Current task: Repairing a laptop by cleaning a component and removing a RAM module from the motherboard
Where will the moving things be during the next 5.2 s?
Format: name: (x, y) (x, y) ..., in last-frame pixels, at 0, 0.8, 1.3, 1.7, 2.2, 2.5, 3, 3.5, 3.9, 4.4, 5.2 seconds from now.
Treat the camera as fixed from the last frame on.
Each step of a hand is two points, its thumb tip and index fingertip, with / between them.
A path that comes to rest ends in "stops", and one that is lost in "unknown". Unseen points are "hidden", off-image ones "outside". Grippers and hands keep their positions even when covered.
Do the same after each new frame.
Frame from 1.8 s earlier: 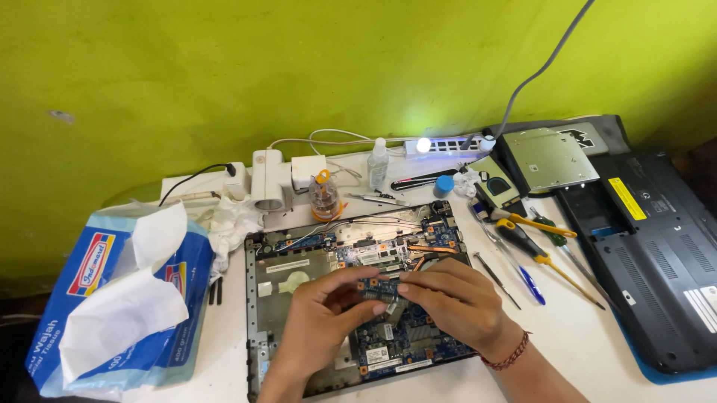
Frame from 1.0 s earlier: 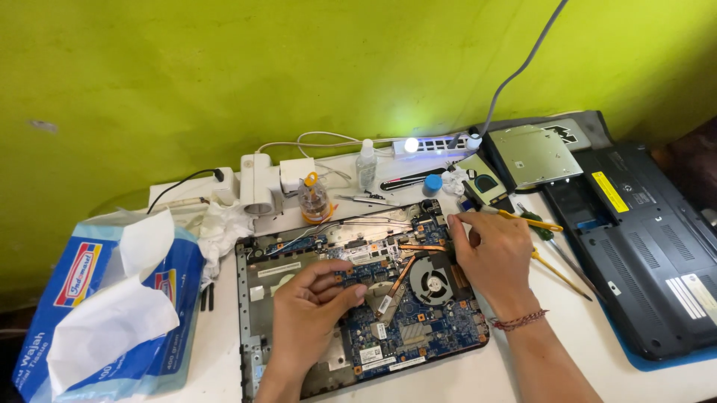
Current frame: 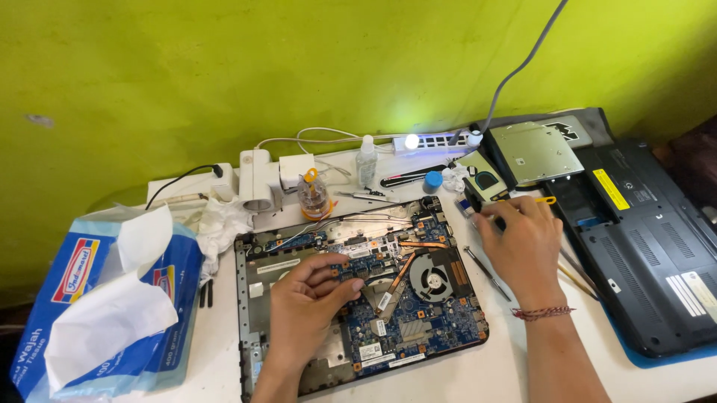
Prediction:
small blue circuit board: (353, 270) (359, 273) (362, 274) (366, 283) (367, 281) (371, 275) (367, 274) (364, 272) (367, 282) stops
clear and blue toothbrush: (494, 238) (435, 258) (435, 263) (416, 280) (418, 277) (436, 270) (440, 269) (441, 268) (417, 282) (422, 281) (438, 272)
left hand: (359, 285)/(347, 261) (365, 287)/(357, 262) (366, 290)/(360, 264) (377, 297)/(375, 267) (378, 292)/(376, 266) (378, 291)/(374, 268) (372, 288)/(366, 265) (367, 287)/(362, 262) (375, 294)/(375, 269) (381, 294)/(378, 268) (373, 291)/(371, 267)
right hand: (477, 217)/(485, 214) (413, 265)/(413, 258) (412, 265)/(416, 261) (383, 290)/(382, 280) (387, 285)/(390, 280) (406, 273)/(413, 271) (406, 270)/(410, 269) (407, 269)/(415, 267) (385, 286)/(392, 284) (390, 282)/(395, 282) (411, 269)/(414, 268)

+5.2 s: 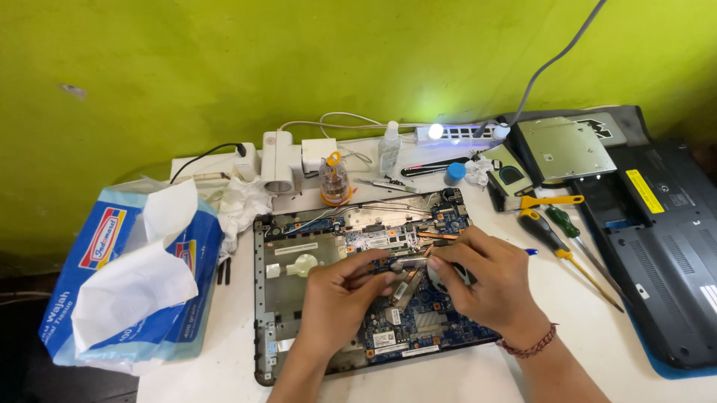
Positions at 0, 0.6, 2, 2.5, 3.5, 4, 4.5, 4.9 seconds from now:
small blue circuit board: (387, 264) (379, 258) (399, 287) (409, 290) (400, 302) (403, 300) (394, 275) (383, 269)
clear and blue toothbrush: (464, 259) (474, 251) (461, 298) (462, 302) (462, 306) (463, 304) (463, 283) (451, 266)
left hand: (390, 278)/(389, 254) (379, 273)/(373, 248) (396, 301)/(389, 277) (401, 310)/(400, 269) (405, 315)/(399, 300) (410, 311)/(405, 288) (389, 283)/(393, 269) (388, 278)/(387, 265)
right hand: (431, 257)/(434, 257) (434, 253)/(442, 253) (418, 295)/(422, 273) (425, 304)/(430, 271) (428, 307)/(434, 291) (429, 309)/(432, 290) (430, 277)/(435, 257) (453, 272)/(428, 236)

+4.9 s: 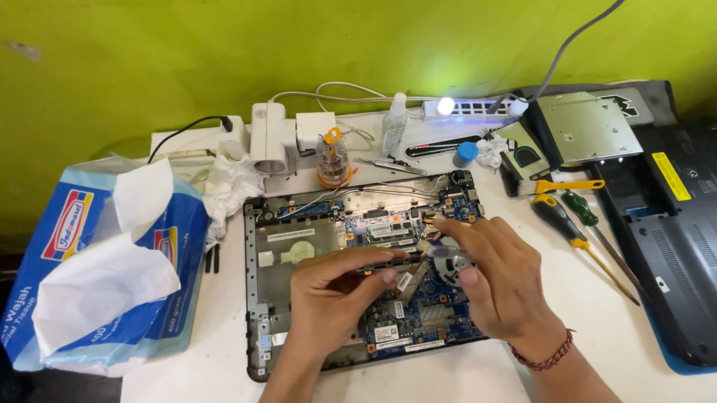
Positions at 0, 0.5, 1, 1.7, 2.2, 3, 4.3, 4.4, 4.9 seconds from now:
clear and blue toothbrush: (465, 261) (465, 269) (466, 271) (474, 271) (472, 269) (474, 268) (480, 260) (472, 262) (459, 271)
left hand: (394, 273)/(393, 259) (390, 277)/(398, 262) (386, 272)/(398, 260) (383, 272)/(393, 257) (389, 274)/(400, 260) (386, 267)/(384, 253) (382, 260)/(388, 249) (382, 259)/(386, 245) (380, 268)/(398, 254)
right hand: (469, 270)/(439, 225) (435, 286)/(450, 275) (421, 279)/(443, 279) (433, 293)/(454, 284) (427, 281)/(449, 279) (440, 281)/(456, 276) (436, 271)/(456, 265) (426, 277)/(445, 268) (417, 282)/(436, 278)

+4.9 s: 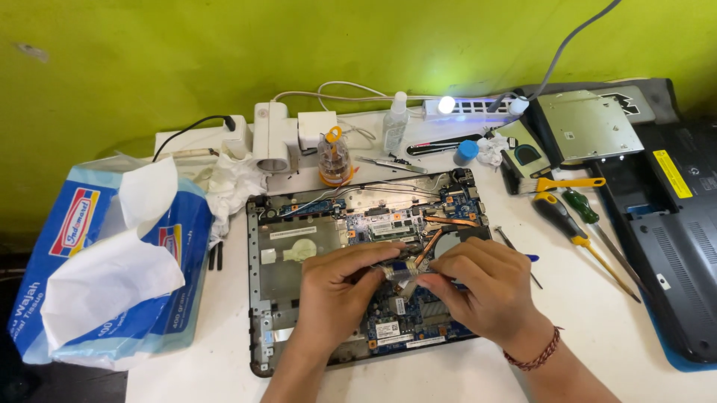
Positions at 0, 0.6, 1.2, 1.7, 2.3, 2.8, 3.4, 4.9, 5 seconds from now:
clear and blue toothbrush: (459, 268) (459, 268) (478, 253) (467, 265) (461, 267) (480, 255) (471, 259) (472, 263) (467, 273)
right hand: (417, 279)/(436, 275) (419, 279)/(438, 277) (438, 264)/(455, 261) (429, 276)/(448, 271) (418, 277)/(441, 277) (445, 261)/(465, 264) (430, 268)/(452, 271) (428, 277)/(453, 275) (424, 287)/(452, 286)

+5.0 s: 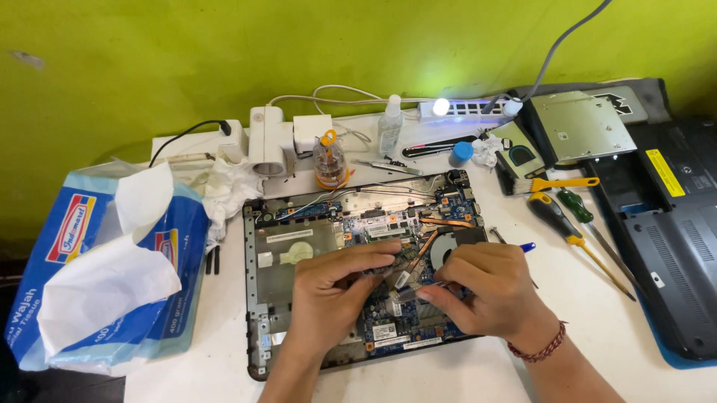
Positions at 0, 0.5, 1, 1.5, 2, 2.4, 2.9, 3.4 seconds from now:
clear and blue toothbrush: (462, 274) (482, 250) (464, 262) (469, 262) (487, 253) (467, 261) (498, 245) (478, 253)
left hand: (379, 269)/(393, 261) (383, 262)/(382, 245) (382, 263)/(390, 260) (386, 267)/(392, 263) (379, 260)/(383, 251) (387, 269)/(391, 262) (378, 258)/(380, 249) (378, 260)/(380, 248)
right hand: (419, 289)/(447, 287) (437, 261)/(462, 257) (416, 274)/(446, 275) (416, 266)/(447, 272) (436, 261)/(464, 263) (413, 270)/(446, 274) (453, 244)/(472, 250) (430, 253)/(455, 260)

